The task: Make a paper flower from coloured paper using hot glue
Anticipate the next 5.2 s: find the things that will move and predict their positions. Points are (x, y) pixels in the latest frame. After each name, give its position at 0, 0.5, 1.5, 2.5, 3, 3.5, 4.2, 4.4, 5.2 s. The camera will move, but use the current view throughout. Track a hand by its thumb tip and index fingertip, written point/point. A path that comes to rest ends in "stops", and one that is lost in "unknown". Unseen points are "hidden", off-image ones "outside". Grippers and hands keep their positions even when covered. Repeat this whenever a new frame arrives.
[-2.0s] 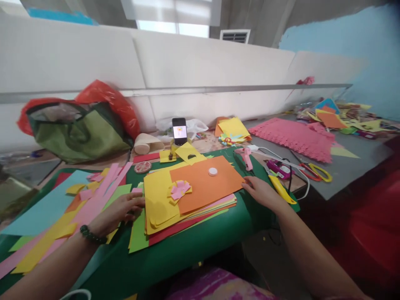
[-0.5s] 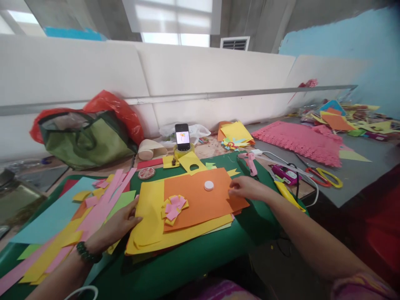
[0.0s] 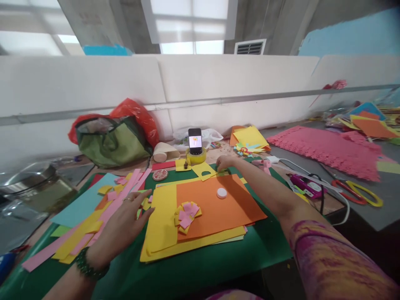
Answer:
small green paper piece: (223, 171) (224, 156) (189, 193) (187, 192) (190, 196) (190, 197) (187, 196) (185, 195) (189, 195)
left hand: (154, 206)/(152, 192) (182, 198)/(183, 197) (189, 196)/(183, 198) (188, 195)/(187, 200) (191, 198)/(193, 204) (193, 198)/(195, 206) (192, 197)/(194, 205) (191, 198)/(193, 205) (189, 193)/(191, 200)
right hand: (214, 166)/(215, 165) (218, 157)/(224, 158) (197, 193)/(205, 196) (192, 191)/(196, 196) (192, 191)/(194, 199) (190, 191)/(196, 200) (192, 197)/(188, 195) (190, 201)/(186, 193) (188, 195)/(192, 201)

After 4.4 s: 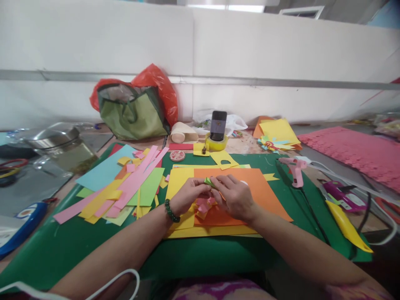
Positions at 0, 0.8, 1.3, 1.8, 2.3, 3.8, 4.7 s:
small green paper piece: (208, 181) (213, 181) (212, 185) (216, 190) (216, 192) (217, 191) (218, 183)
left hand: (216, 186)/(215, 193) (215, 179)/(213, 186) (215, 181)/(213, 189) (219, 191)/(213, 198) (220, 189)/(216, 196) (221, 192)/(216, 195) (222, 196)/(220, 197)
right hand: (213, 188)/(208, 178) (212, 181)/(213, 188) (211, 182)/(215, 188) (211, 185)/(219, 191) stops

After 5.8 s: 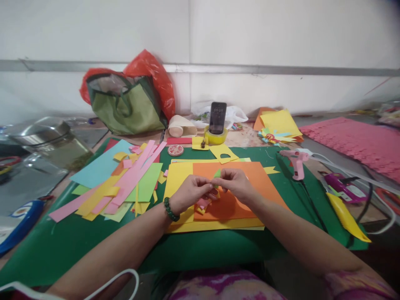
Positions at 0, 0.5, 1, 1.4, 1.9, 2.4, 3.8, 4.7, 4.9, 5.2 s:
small green paper piece: (217, 177) (217, 185) (217, 187) (215, 184) (212, 179) (210, 179) (214, 184) (219, 184) (214, 181) (211, 175)
scissors with red and yellow handles: (388, 199) (388, 199) (388, 199) (388, 199) (388, 199) (388, 199) (388, 199) outside (389, 199) (364, 210)
left hand: (220, 187)/(217, 192) (220, 190)/(216, 196) (220, 189)/(215, 195) (220, 186)/(213, 192) (216, 179)/(207, 183) (218, 182)/(207, 186) (218, 184)/(211, 188) (226, 190)/(215, 194) (223, 187)/(211, 189) (215, 180)/(209, 179)
right hand: (209, 180)/(222, 184) (214, 177)/(218, 180) (214, 180)/(220, 187) (213, 180)/(219, 186) (212, 180)/(218, 185) (220, 174)/(222, 183) (301, 189)/(296, 189) (397, 190)/outside unknown

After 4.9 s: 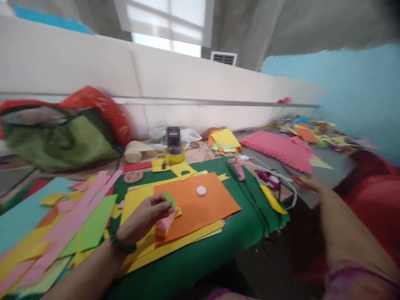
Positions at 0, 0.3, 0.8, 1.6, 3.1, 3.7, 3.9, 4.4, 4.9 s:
small green paper piece: (169, 200) (168, 195) (168, 198) (171, 203) (180, 213) (180, 210) (177, 209) (181, 212) (176, 204)
scissors with red and yellow handles: (288, 182) (275, 192) (227, 231) (206, 236) (200, 212) (212, 217) (227, 228) (221, 234) (243, 200)
left hand: (178, 203)/(169, 208) (172, 199)/(166, 199) (172, 198)/(165, 202) (174, 203)/(173, 207) (184, 218)/(179, 220) (177, 209)/(175, 217) (173, 208)/(173, 215) (178, 212)/(178, 217) (175, 207)/(173, 212)

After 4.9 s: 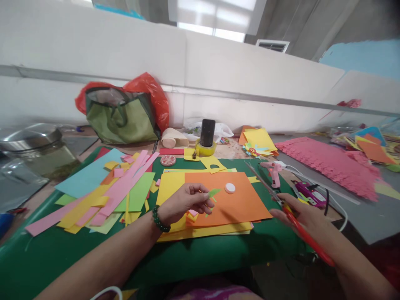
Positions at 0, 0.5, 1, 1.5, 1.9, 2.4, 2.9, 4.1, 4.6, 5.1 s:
small green paper piece: (213, 193) (204, 184) (204, 182) (202, 185) (204, 185) (205, 187) (202, 182) (202, 184) (207, 185) (206, 190)
scissors with red and yellow handles: (284, 208) (270, 197) (277, 193) stops
left hand: (214, 195)/(209, 199) (206, 181)/(202, 189) (208, 181)/(207, 189) (211, 185)/(206, 190) (210, 183)/(205, 191) (212, 187)/(206, 192) (206, 183)/(201, 185) (202, 176)/(203, 187) (209, 186)/(205, 189) (210, 193)/(204, 195)
right hand: (270, 210)/(269, 202) (262, 193)/(262, 189) (205, 179)/(205, 181) (203, 184)/(203, 173) (207, 179)/(206, 171) (205, 181)/(205, 172) (206, 182)/(205, 174) (206, 183)/(204, 182) (209, 179)/(206, 176) (202, 176)/(202, 172)

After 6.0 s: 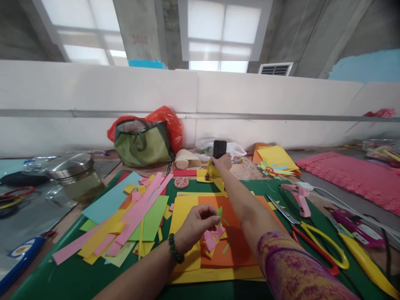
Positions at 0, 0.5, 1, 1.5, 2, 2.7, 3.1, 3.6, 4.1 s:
left hand: (226, 218)/(217, 219) (228, 220)/(218, 223) (228, 220)/(219, 222) (229, 221)/(219, 224) (228, 221)/(219, 222) (229, 222)/(225, 227) stops
right hand: (213, 158)/(226, 155) (219, 155)/(220, 155) stops

